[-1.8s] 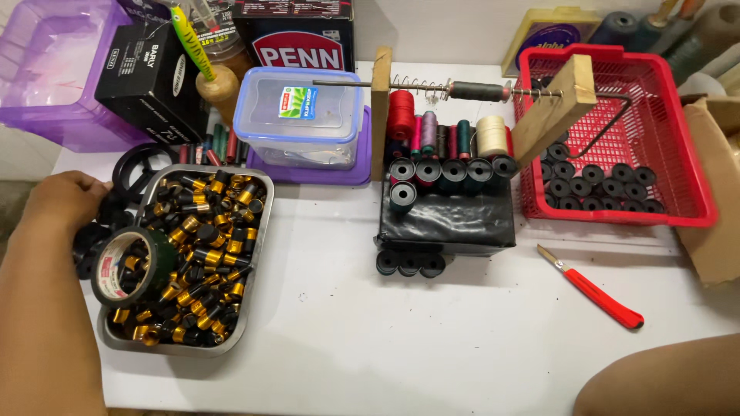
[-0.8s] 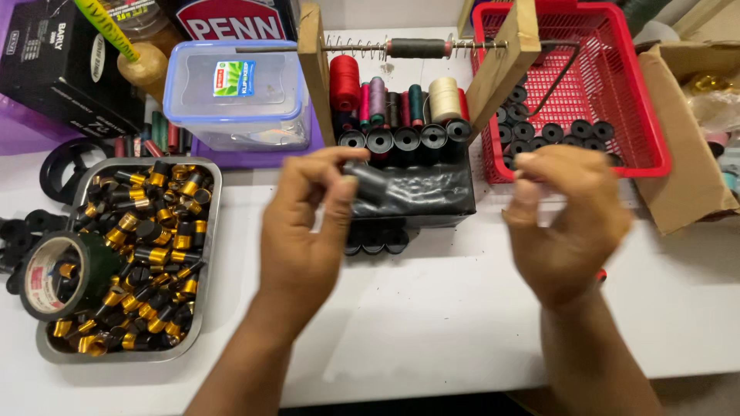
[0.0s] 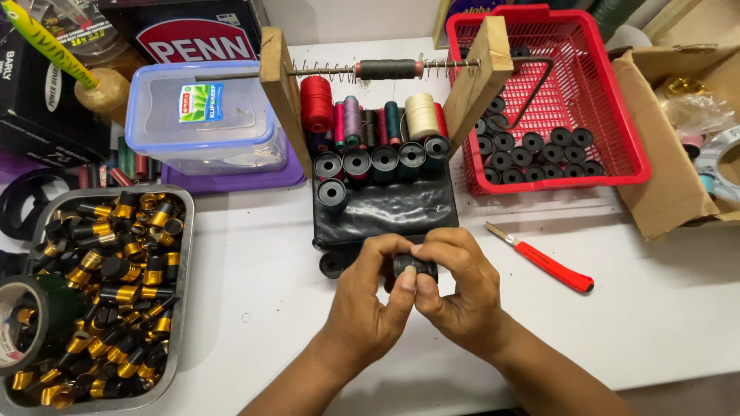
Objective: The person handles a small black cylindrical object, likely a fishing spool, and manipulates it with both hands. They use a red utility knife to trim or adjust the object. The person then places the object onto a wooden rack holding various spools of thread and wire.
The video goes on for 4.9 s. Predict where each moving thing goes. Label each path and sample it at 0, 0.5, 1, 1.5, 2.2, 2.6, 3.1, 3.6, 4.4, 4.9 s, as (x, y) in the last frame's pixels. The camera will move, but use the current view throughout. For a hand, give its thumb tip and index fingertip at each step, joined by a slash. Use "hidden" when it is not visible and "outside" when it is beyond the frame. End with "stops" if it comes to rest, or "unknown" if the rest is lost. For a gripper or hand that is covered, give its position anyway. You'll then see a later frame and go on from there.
small black cylindrical spool: (415, 269) (425, 281) (426, 288) (427, 283) (488, 207) (475, 198) (413, 255) (408, 262) (407, 266) (498, 187)
left hand: (411, 272)/(408, 250) (409, 264)/(420, 290) (415, 267)/(416, 297) (409, 260)/(417, 289) (326, 246)/(334, 206) (370, 231)/(369, 222) (415, 266)/(408, 239) (406, 261)/(405, 253) (405, 259)/(406, 257) (390, 238)/(396, 222)
right hand: (422, 275)/(421, 251) (420, 276)/(425, 279) (422, 285)/(423, 284) (420, 280)/(421, 274) (504, 213)/(487, 197) (470, 207)/(478, 186) (420, 268)/(415, 238) (411, 279)/(407, 247) (408, 282)/(406, 252) (496, 203)/(505, 174)

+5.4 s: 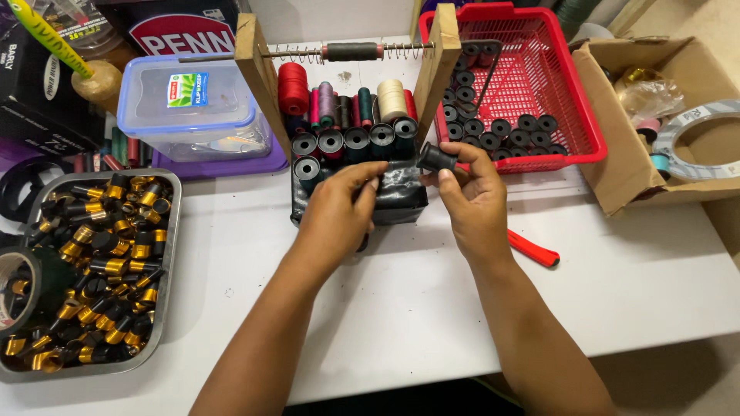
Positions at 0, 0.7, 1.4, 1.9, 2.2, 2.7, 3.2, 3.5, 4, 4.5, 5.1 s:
small black cylindrical spool: (437, 159) (409, 180) (383, 222) (383, 232) (386, 248) (403, 234) (399, 227) (396, 209) (378, 215) (385, 206) (377, 224)
left hand: (369, 185)/(386, 170) (363, 194)/(388, 166) (348, 200)/(367, 165) (307, 178)/(321, 141) (362, 197)/(372, 175) (398, 222)/(392, 218) (389, 223)/(388, 218) (379, 208)/(383, 210) (364, 201)/(368, 209) (371, 217)/(376, 214) (362, 212)/(363, 217)
right hand: (441, 169)/(445, 145) (422, 190)/(409, 172) (375, 235)/(373, 214) (376, 230)/(375, 226) (378, 246)/(382, 245) (398, 229)/(399, 228) (403, 218)/(399, 215) (408, 218)/(397, 196) (389, 221)/(383, 200) (397, 218)/(391, 194) (390, 229)/(382, 207)

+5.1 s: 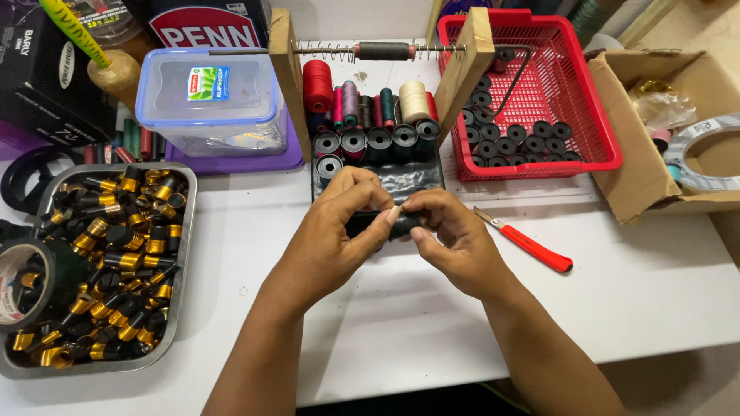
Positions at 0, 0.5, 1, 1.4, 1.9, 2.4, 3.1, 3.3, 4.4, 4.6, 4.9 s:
small black cylindrical spool: (404, 225) (401, 233) (398, 233) (394, 232) (393, 234) (392, 237) (391, 239) (392, 239) (406, 248) (431, 224) (457, 188)
left hand: (393, 213)/(392, 218) (389, 216)/(387, 221) (385, 214)/(383, 221) (383, 211)/(382, 220) (382, 210)/(381, 219) (386, 211)/(384, 221) (384, 213)/(383, 222) (385, 212)/(383, 222) (395, 203)/(400, 231) (401, 206)/(417, 225) (416, 235)/(430, 213)
right hand: (413, 232)/(406, 209) (403, 246)/(399, 219) (404, 244)/(400, 220) (401, 247)/(388, 225) (399, 250)/(383, 230) (392, 249)/(383, 227) (387, 249)/(386, 223) (387, 249)/(386, 224) (403, 264)/(406, 237) (431, 242)/(439, 213) (464, 200)/(465, 179)

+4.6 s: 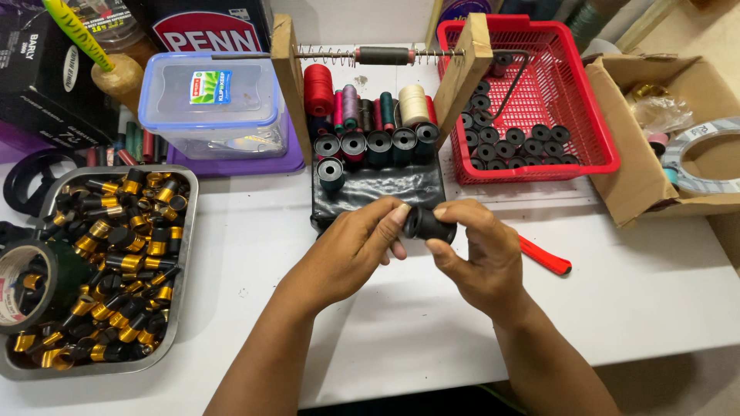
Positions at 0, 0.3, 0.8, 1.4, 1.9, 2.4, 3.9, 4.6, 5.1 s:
small black cylindrical spool: (431, 225) (457, 189) (438, 190) (403, 223) (393, 234) (392, 244) (439, 198) (404, 229) (397, 238)
left hand: (402, 207)/(418, 226) (417, 236)/(431, 214) (426, 242)/(433, 234) (399, 218)/(405, 215) (390, 208)/(396, 207) (385, 206)/(390, 208) (426, 250)/(434, 247) (396, 221)/(404, 218) (395, 218)/(401, 217)
right hand: (432, 242)/(440, 214) (464, 202)/(466, 180) (442, 197)/(444, 178) (399, 232)/(399, 211) (390, 243)/(387, 221) (394, 260)/(390, 235) (449, 207)/(448, 186) (404, 241)/(403, 216) (397, 248)/(393, 221)

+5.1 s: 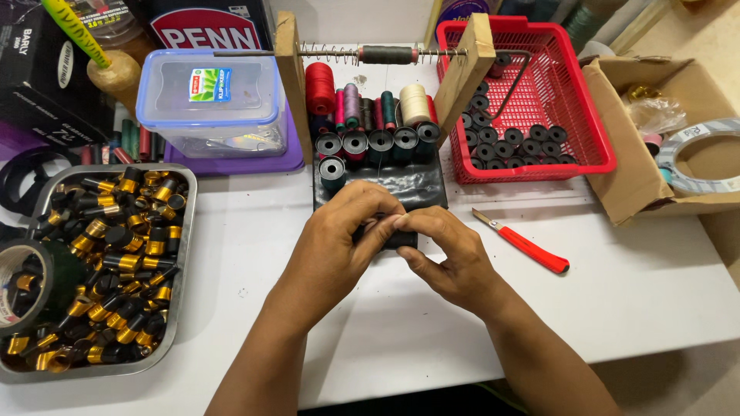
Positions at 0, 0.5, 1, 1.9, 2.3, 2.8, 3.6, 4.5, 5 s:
small black cylindrical spool: (400, 237) (397, 243) (409, 239) (442, 195) (425, 201) (412, 223) (419, 211) (427, 217) (428, 221)
left hand: (399, 217)/(405, 216) (394, 211)/(397, 215) (399, 212)/(403, 216) (431, 225)/(438, 220) (417, 218)/(416, 215) (411, 213)/(410, 214) (408, 200)/(409, 206) (415, 201)/(417, 205) (414, 202)/(417, 208)
right hand: (400, 248)/(396, 220) (400, 254)/(397, 228) (413, 255)/(411, 228) (451, 204)/(450, 186) (429, 212)/(427, 192) (412, 232)/(408, 206) (418, 226)/(422, 194) (407, 216)/(421, 190) (409, 219)/(421, 195)

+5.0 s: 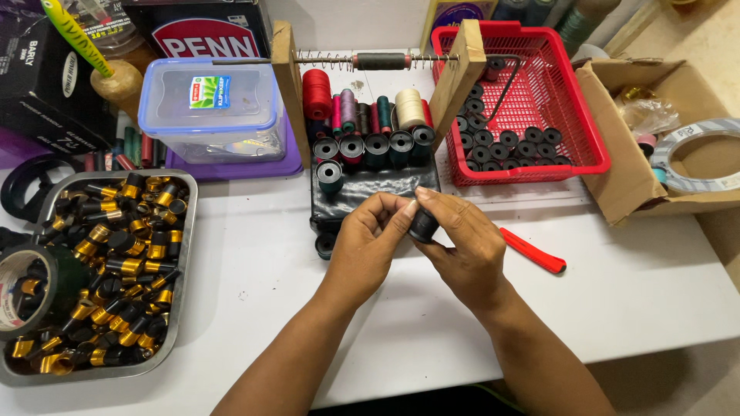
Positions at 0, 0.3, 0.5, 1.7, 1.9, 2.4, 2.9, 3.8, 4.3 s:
small black cylindrical spool: (424, 222) (423, 220) (421, 218) (418, 240) (426, 249) (473, 203) (459, 190) (409, 227) (408, 237)
left hand: (410, 204)/(414, 210) (410, 207)/(414, 213) (403, 204)/(407, 209) (401, 202)/(399, 207) (397, 198)/(399, 201) (414, 234)/(418, 201) (417, 246)/(422, 241) (385, 206)/(382, 209) (386, 204)/(383, 207)
right hand: (405, 220)/(416, 196) (401, 222)/(420, 192) (400, 224)/(427, 179) (429, 247)/(423, 219) (437, 253)/(431, 226) (503, 199)/(483, 187) (476, 185)/(468, 176) (419, 236)/(414, 216) (419, 249)/(414, 236)

